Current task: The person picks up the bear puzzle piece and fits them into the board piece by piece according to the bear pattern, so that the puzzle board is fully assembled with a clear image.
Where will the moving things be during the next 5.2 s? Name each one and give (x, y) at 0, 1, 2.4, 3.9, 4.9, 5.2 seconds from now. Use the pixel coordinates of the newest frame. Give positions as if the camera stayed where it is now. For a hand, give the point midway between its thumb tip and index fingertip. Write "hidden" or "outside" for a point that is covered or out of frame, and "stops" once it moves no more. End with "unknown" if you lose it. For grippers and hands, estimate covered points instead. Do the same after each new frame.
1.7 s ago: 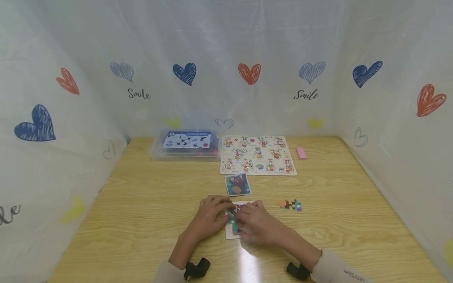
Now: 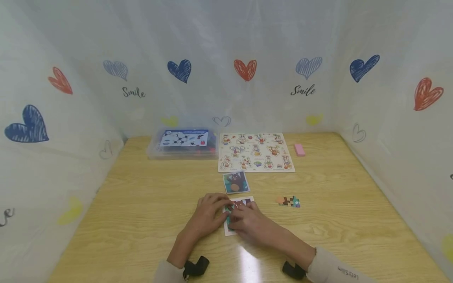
orange and brown puzzle piece: (283, 200) hidden (287, 196) (281, 197) (265, 206) (260, 210)
right hand: (229, 233) (275, 199) (284, 200) (281, 201) (264, 210) (259, 214)

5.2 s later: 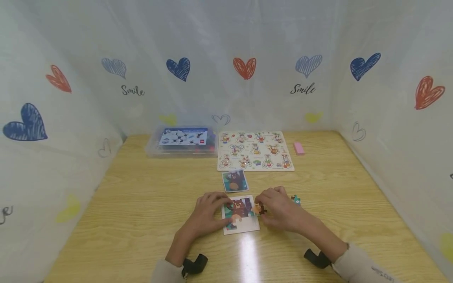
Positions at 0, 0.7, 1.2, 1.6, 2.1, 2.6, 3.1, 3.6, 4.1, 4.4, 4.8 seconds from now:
orange and brown puzzle piece: (259, 209) (246, 217) (242, 220) stops
blue and teal corner puzzle piece: (296, 200) (296, 200) (296, 200) (296, 200) (296, 200) (296, 200) (296, 200) (297, 200) (298, 201) (294, 202) (283, 206)
right hand: (257, 213) (248, 220) (241, 222) (239, 224) (239, 227) (244, 225) (281, 199) (294, 202) (298, 204) (294, 205) (283, 209)

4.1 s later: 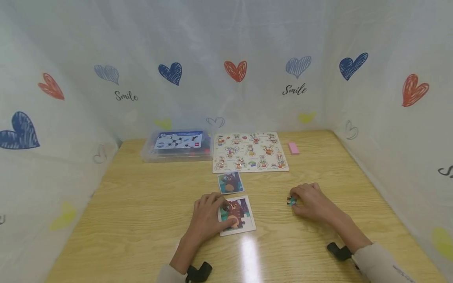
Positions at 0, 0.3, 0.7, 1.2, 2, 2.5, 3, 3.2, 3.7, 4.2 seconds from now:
blue and teal corner puzzle piece: (292, 200) (288, 201) (277, 205) (265, 212) (252, 218) (248, 220) stops
right hand: (293, 204) (289, 204) (278, 209) (264, 216) (251, 221) (248, 222) (246, 225) (246, 225) (245, 223) (255, 217)

